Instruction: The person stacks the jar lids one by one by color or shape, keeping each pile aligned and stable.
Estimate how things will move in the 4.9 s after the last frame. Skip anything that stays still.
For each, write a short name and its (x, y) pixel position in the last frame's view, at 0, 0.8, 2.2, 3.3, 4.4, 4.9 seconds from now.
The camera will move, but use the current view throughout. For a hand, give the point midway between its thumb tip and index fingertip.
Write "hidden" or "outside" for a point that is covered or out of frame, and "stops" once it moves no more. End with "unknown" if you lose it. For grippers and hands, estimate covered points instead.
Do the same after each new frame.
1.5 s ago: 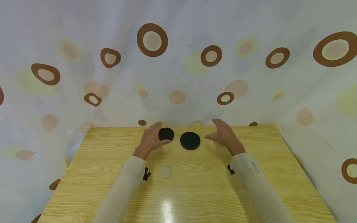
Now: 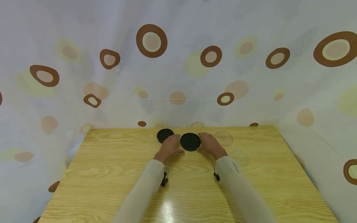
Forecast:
large black jar lid: (190, 142) (190, 142) (188, 142) (187, 150) (185, 163) (184, 168)
left hand: (186, 142) (188, 145) (186, 143) (185, 151) (182, 162) (181, 167)
right hand: (201, 140) (198, 144) (197, 143) (196, 149) (193, 161) (192, 166)

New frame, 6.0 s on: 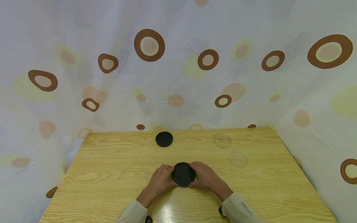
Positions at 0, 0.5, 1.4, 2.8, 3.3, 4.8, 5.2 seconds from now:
left hand: (181, 174) (180, 173) (177, 165) (166, 147) (164, 142) stops
right hand: (192, 172) (193, 169) (188, 158) (184, 142) (180, 138) (173, 141) (173, 140)

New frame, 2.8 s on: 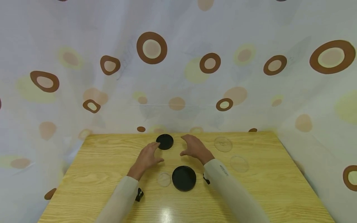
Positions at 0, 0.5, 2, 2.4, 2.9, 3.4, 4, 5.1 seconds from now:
left hand: (167, 150) (165, 145) (164, 143) stops
right hand: (185, 144) (181, 141) (174, 143) (174, 142) (174, 142) (175, 141) (176, 141) (179, 144)

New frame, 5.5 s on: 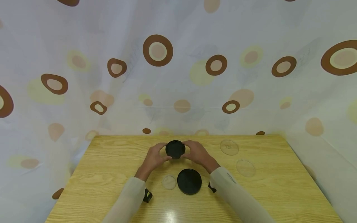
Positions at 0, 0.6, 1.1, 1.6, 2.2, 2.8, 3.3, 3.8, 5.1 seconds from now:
smaller black jar lid: (175, 149) (178, 154) (180, 159) (182, 163) (185, 169) (188, 174) (189, 178) (190, 180) (192, 182)
left hand: (175, 149) (177, 154) (179, 158) unknown
right hand: (185, 148) (187, 153) (189, 157) (191, 161) (193, 166) (195, 170) (197, 175) (198, 177) (201, 179)

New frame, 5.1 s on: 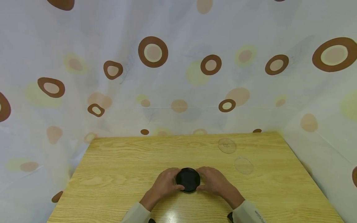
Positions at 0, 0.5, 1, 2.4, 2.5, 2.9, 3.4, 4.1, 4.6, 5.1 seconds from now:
smaller black jar lid: (188, 179) (193, 172) stops
left hand: (187, 176) (191, 173) (198, 169) unknown
right hand: (199, 178) (208, 175) (216, 171) (239, 155) (240, 154) (244, 150) (242, 146) (239, 145) (238, 145) (235, 145)

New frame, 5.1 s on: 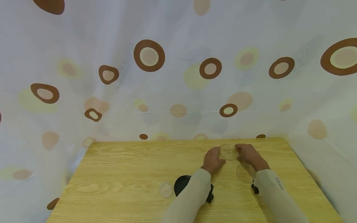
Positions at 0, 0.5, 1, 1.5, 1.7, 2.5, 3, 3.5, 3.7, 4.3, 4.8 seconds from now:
clear plastic jar lid: (229, 152) (228, 152) (228, 153) (226, 155) (225, 156) (223, 157) (222, 158) (221, 159) (221, 161) (220, 167) (219, 171)
left hand: (225, 153) (224, 152) (224, 152) (223, 153) (223, 154) (220, 153) (219, 155) (218, 157) (218, 159) (217, 164) (216, 167)
right hand: (237, 151) (236, 151) (235, 152) (234, 154) (234, 155) (232, 156) (231, 157) (231, 158) (230, 160) (229, 165) (229, 169)

